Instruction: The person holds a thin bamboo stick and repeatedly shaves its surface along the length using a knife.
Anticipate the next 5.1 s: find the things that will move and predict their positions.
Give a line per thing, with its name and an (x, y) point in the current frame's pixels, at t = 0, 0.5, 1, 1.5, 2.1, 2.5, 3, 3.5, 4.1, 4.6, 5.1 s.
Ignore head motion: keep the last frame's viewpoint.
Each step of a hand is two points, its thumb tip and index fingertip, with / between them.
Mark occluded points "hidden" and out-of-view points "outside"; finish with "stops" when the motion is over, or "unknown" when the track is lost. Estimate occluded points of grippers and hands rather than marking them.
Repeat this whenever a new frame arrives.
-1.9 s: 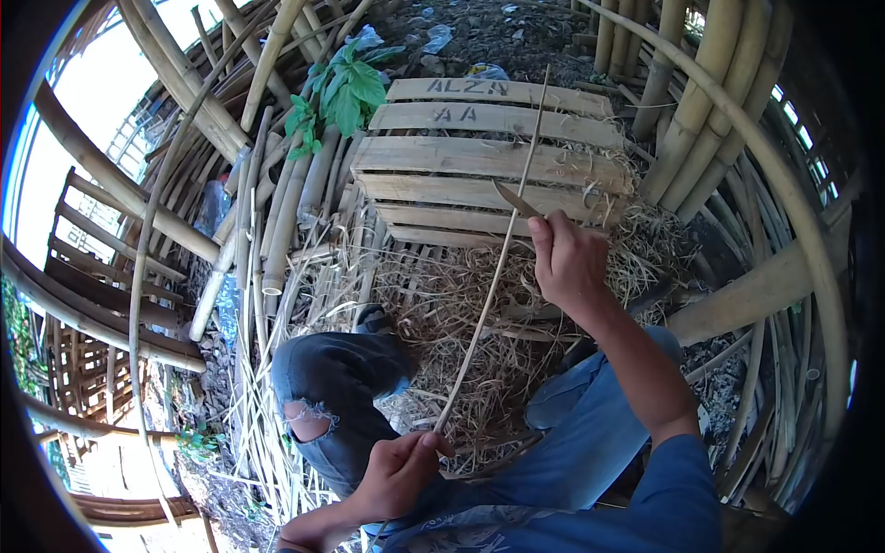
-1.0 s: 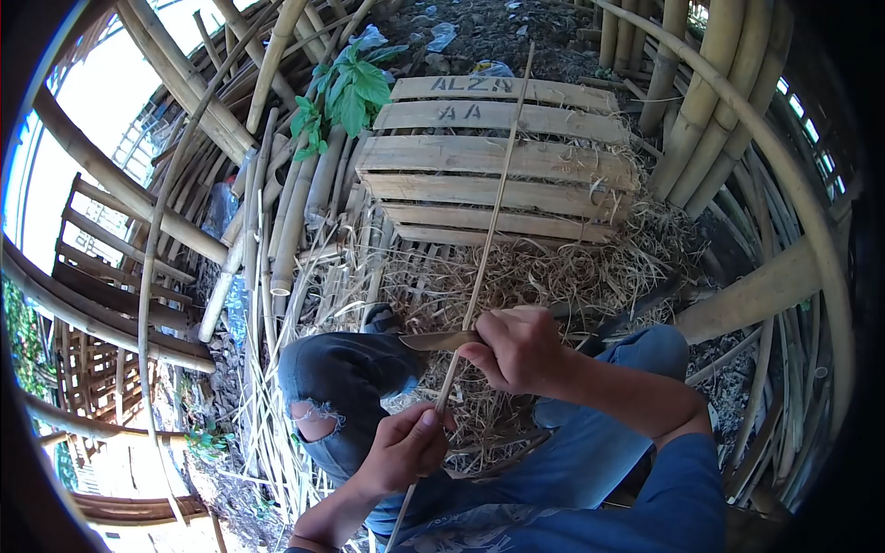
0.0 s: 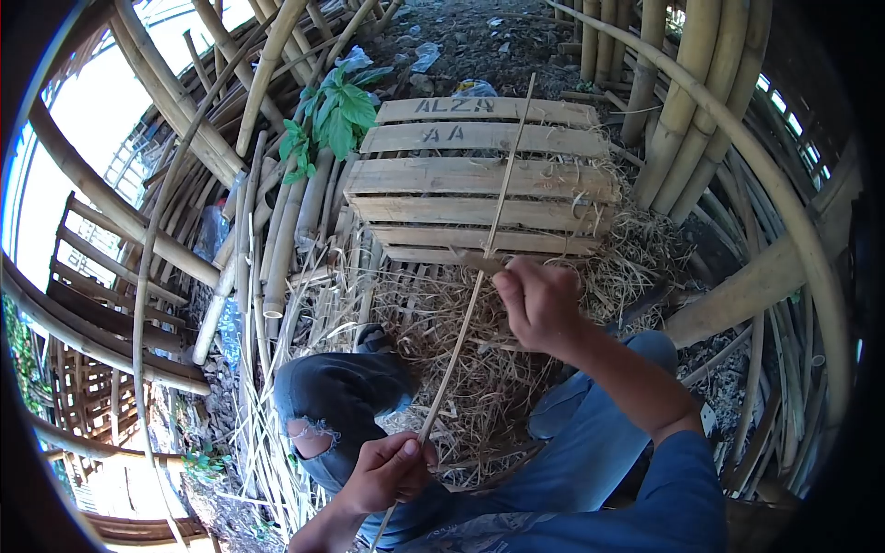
thin bamboo stick: (470, 311) (482, 305) (489, 319) (478, 322) (473, 329) (470, 301) (514, 305) (523, 303) (468, 331) (469, 338) (471, 353)
knife with green handle: (502, 267) (499, 282) (554, 211) (528, 245) (540, 220) (576, 189) (600, 201) (613, 199) (533, 277) (492, 295) (560, 207)
left hand: (411, 442)/(434, 459) (409, 453)/(436, 467) (403, 467)/(416, 482) (401, 454)/(413, 472) (388, 461)/(403, 469) (380, 465)/(387, 477) (405, 465)/(416, 477) (416, 456)/(426, 443) (476, 300)/(503, 311) (478, 316)/(499, 329) (472, 346)/(490, 362)
right hand: (497, 279)/(518, 291) (504, 290)/(513, 295) (552, 212)/(558, 235) (543, 236)/(547, 246) (542, 223)/(556, 237) (579, 179)/(583, 203) (575, 195)/(566, 210) (584, 191)/(588, 210) (532, 255)/(507, 282) (493, 292)/(511, 296) (562, 211)/(563, 232)

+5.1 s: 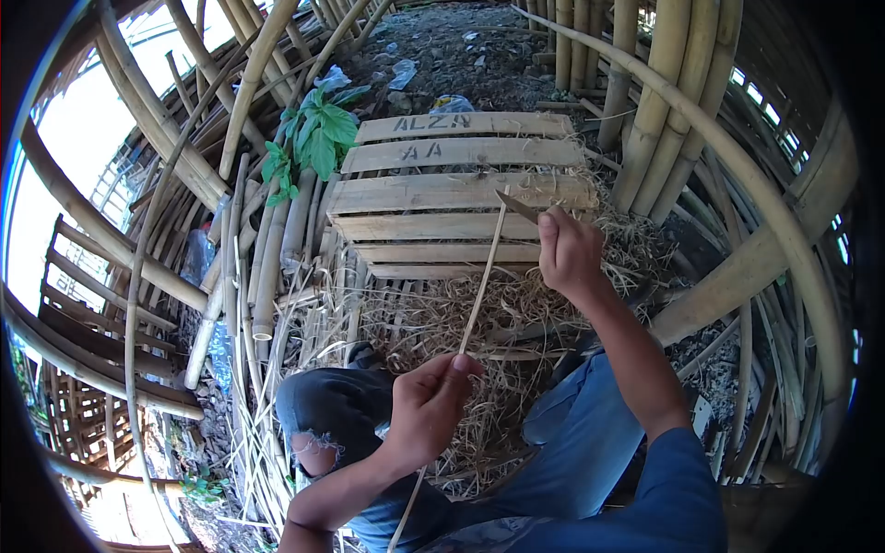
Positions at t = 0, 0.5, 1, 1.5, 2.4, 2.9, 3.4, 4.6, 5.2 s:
thin bamboo stick: (458, 362) (445, 362) (443, 362) (446, 375) (436, 388) (433, 383) (446, 393) (416, 384) (419, 374)
knife with green handle: (536, 217) (460, 329) (482, 302) (555, 213) (498, 267) (464, 341) (528, 231) (454, 316) (455, 324)
left hand: (459, 356)/(477, 370) (451, 349)/(463, 342) (452, 360)/(457, 348) (450, 375)/(461, 366) (444, 379)/(460, 382) (438, 373)/(457, 386) (449, 392)/(463, 399) (423, 370)/(435, 384) (415, 364)/(441, 378)
right hand: (539, 221)/(541, 241) (457, 330)/(486, 330) (471, 310)/(502, 304) (543, 199)/(562, 229) (495, 270)/(515, 285) (452, 349)/(487, 343) (529, 230)/(544, 257) (448, 325)/(481, 310) (453, 332)/(480, 328)

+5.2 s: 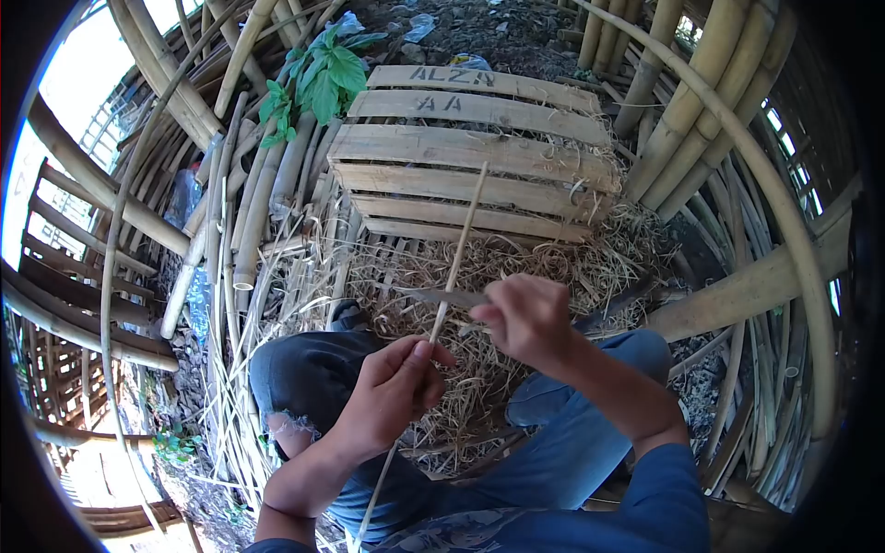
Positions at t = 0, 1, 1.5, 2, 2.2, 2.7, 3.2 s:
thin bamboo stick: (427, 354) (438, 381) (447, 367) (444, 365) (438, 363) (426, 367) (437, 364)
knife with green handle: (473, 300) (551, 207) (490, 294) (502, 278) (522, 246) (505, 238) (542, 267)
left hand: (424, 342)/(451, 360) (424, 362)/(443, 394) (437, 358)/(456, 389) (435, 356)/(451, 396) (429, 352)/(444, 390) (421, 346)/(439, 379) (426, 353)/(443, 388)
right hand: (472, 310)/(498, 306) (531, 193)/(551, 205) (483, 302)/(509, 303) (496, 288)/(534, 269) (512, 255)/(551, 244) (497, 248)/(527, 249) (522, 248)/(520, 258)

